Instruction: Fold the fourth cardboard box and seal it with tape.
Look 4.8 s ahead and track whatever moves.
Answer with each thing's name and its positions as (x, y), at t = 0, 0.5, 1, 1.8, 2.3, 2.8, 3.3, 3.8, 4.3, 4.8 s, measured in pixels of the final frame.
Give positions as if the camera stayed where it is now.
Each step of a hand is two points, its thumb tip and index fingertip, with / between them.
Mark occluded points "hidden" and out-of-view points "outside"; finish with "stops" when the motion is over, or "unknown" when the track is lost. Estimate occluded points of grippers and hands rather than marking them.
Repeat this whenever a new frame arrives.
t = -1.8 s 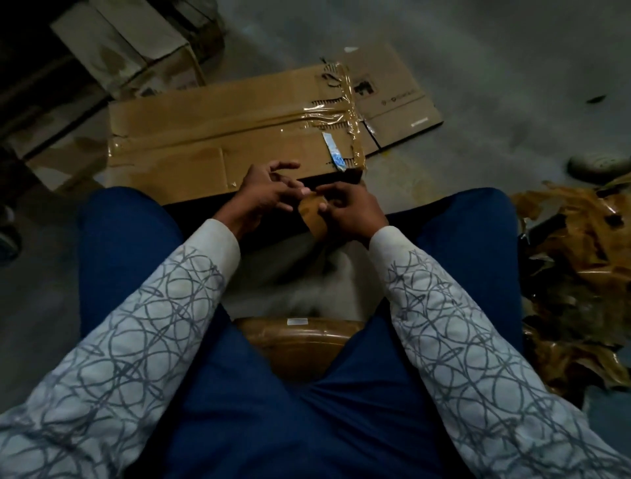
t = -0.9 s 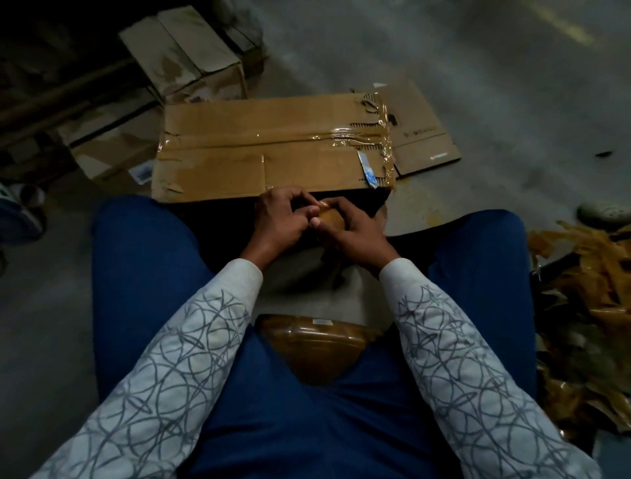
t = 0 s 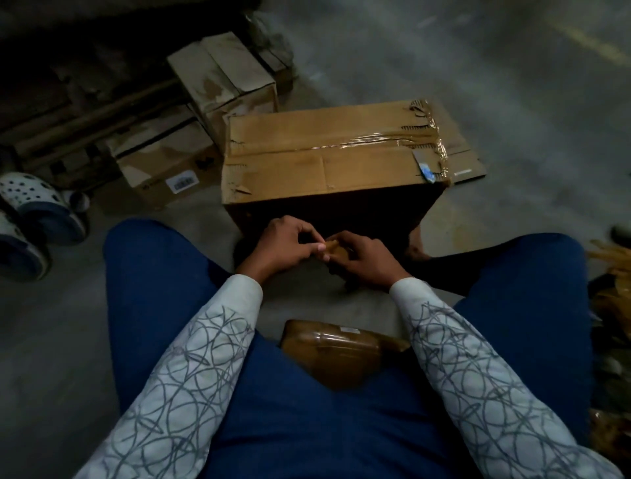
roll of brown packing tape: (338, 254) (343, 251) (325, 248) (305, 248) (288, 266) (286, 246) (274, 249) (271, 241) (270, 237) (271, 226)
left hand: (322, 247)/(324, 243) (328, 248)/(327, 243) (313, 234)/(313, 231) (281, 224)/(278, 216) (262, 201)/(261, 191) (271, 181)/(270, 176) (261, 152)/(260, 146) (256, 143)/(253, 138) (259, 153)/(254, 150) (256, 148)/(254, 147)
right hand: (325, 255)/(327, 241) (334, 253)/(336, 241) (316, 251)/(323, 235) (289, 237)/(300, 220) (278, 244)/(287, 241) (279, 214)/(289, 218) (259, 210)/(274, 226) (267, 203)/(274, 215) (264, 197)/(274, 210) (262, 196)/(276, 209)

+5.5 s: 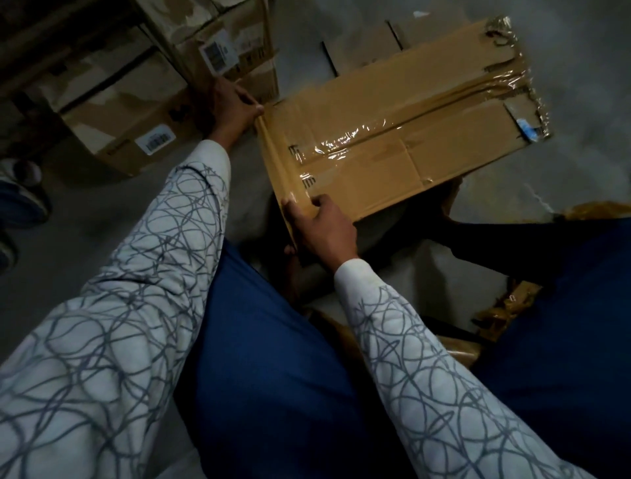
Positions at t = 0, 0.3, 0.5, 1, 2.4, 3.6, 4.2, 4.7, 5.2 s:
brown boAt cardboard box: (399, 130) (399, 130) (399, 130) (399, 130) (399, 130) (441, 137) (446, 183) stops
roll of brown packing tape: (301, 222) (312, 265) (318, 263) (310, 256) (339, 269) (355, 268) (330, 272) (342, 285) (340, 291)
blue utility knife: (522, 123) (522, 123) (522, 123) (522, 123) (522, 123) (514, 118) (347, 226) (340, 247) (334, 247)
left hand: (259, 105)/(250, 100) (260, 104)/(246, 91) (265, 105)/(241, 92) (255, 101)/(241, 93) (305, 208)/(294, 205) (429, 210)/(427, 197) (314, 251)/(316, 258) (317, 268)/(314, 263) (324, 259)/(330, 271)
right hand: (285, 197)/(305, 205) (308, 240)/(323, 254) (311, 240)/(331, 252) (306, 235)/(326, 247) (322, 255)/(323, 249) (530, 118)/(535, 124) (365, 240)/(364, 228) (353, 258)/(355, 253) (348, 252)/(349, 244)

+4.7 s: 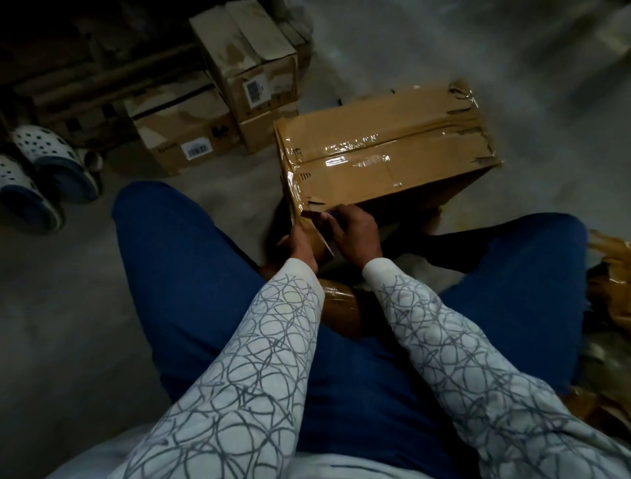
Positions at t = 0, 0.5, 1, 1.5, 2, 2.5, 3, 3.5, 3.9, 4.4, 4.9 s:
roll of brown packing tape: (315, 243) (314, 249) (313, 250) (311, 248) (321, 256) (346, 232) (340, 221) (341, 214) (339, 224) (365, 216) (367, 220)
blue utility knife: (317, 213) (314, 215) (314, 222) (312, 224) (344, 223) (376, 210) (376, 212) (375, 214) (379, 213) (386, 189) (398, 183)
left hand: (298, 227)/(299, 233) (306, 227)/(310, 239) (304, 227)/(298, 238) (306, 228)/(300, 239) (327, 240)/(314, 246) (343, 219)/(339, 216) (337, 210)/(332, 209) (337, 201)/(333, 199) (338, 209)/(333, 208) (365, 206)/(360, 202) (365, 212)/(361, 205)
right hand: (324, 216)/(328, 217) (322, 215)/(325, 213) (321, 224)/(323, 221) (321, 229)/(324, 230) (341, 226)/(345, 220) (370, 211)/(373, 212) (370, 214)/(373, 214) (368, 215)/(372, 215) (371, 213)/(375, 213) (391, 194)/(389, 198) (401, 190)/(400, 193)

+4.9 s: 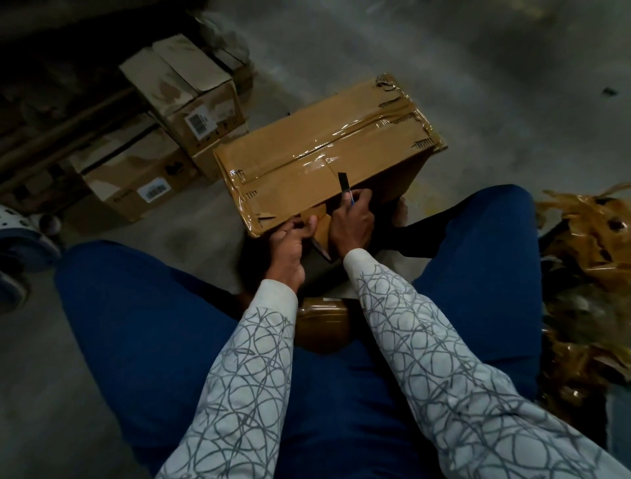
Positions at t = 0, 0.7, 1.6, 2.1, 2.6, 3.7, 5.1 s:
brown boAt cardboard box: (327, 163) (327, 163) (327, 163) (329, 149) (318, 140) stops
roll of brown packing tape: (321, 232) (327, 225) (329, 232) (324, 176) (295, 179) (313, 189) (203, 175)
blue utility knife: (346, 188) (352, 177) (355, 181) (372, 160) (364, 153) (383, 129) (465, 127)
left hand: (319, 224)/(315, 217) (320, 217)/(316, 216) (327, 219)/(326, 215) (325, 170)/(324, 160) (291, 169)/(291, 160) (302, 176)/(305, 167) (240, 190)/(209, 172)
right hand: (350, 195)/(351, 197) (356, 185)/(357, 188) (358, 189)/(361, 191) (377, 161)/(376, 167) (374, 161)/(373, 150) (384, 139)/(388, 144) (430, 129)/(450, 138)

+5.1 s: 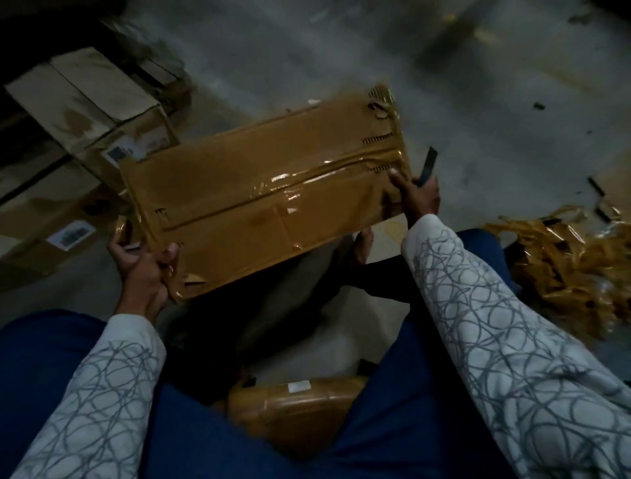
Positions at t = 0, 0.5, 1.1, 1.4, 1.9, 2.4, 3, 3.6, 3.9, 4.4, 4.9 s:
brown boAt cardboard box: (271, 193) (290, 242) (289, 231) (285, 231) (284, 227) (287, 217) (287, 237) (280, 192) (281, 215) (279, 227) (273, 218)
roll of brown packing tape: (125, 237) (148, 254) (143, 228) (140, 224) (138, 226) (120, 228) (132, 268) (122, 226) (139, 273) (123, 281) (133, 267)
blue utility knife: (427, 168) (417, 180) (417, 138) (402, 134) (422, 135) (444, 164) (377, 160) (434, 172) (422, 219) (395, 199) (401, 175)
left hand: (176, 250)/(133, 231) (165, 248)/(156, 243) (165, 214)/(149, 218) (161, 211)/(151, 215) (173, 224)/(156, 217) (169, 258)/(124, 230) (180, 248)/(178, 259) (166, 242)/(122, 225) (150, 270)/(138, 262) (158, 263)/(132, 254) (150, 238)/(149, 245)
right hand: (391, 171)/(411, 178) (392, 184)/(409, 194) (397, 146)/(404, 150) (392, 149)/(396, 147) (394, 155)/(400, 147) (407, 178)/(422, 173) (353, 183)/(379, 174) (395, 176)/(415, 181) (394, 231)/(398, 234) (372, 212)/(385, 213) (372, 179)/(387, 183)

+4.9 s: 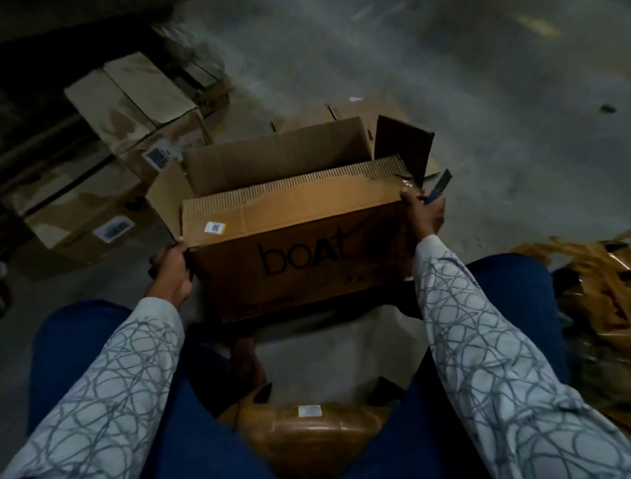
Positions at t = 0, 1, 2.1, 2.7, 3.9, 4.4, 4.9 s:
brown boAt cardboard box: (298, 225) (297, 212) (297, 240) (295, 229) (296, 244) (309, 241) (305, 228)
roll of brown packing tape: (163, 265) (160, 285) (209, 271) (220, 235) (286, 252) (317, 181) (298, 164)
blue utility knife: (438, 188) (411, 209) (346, 269) (320, 260) (338, 250) (378, 244) (389, 215)
left hand: (179, 239)/(179, 244) (189, 259)/(178, 264) (248, 296)/(229, 259) (250, 256)/(223, 214) (290, 235)/(292, 234) (323, 183)/(325, 172) (291, 170)/(286, 147)
right hand: (404, 191)/(421, 196) (382, 225)/(394, 226) (342, 294)/(354, 286) (315, 281)/(327, 278) (331, 270)/(343, 262) (360, 256)/(368, 257) (372, 218)/(380, 225)

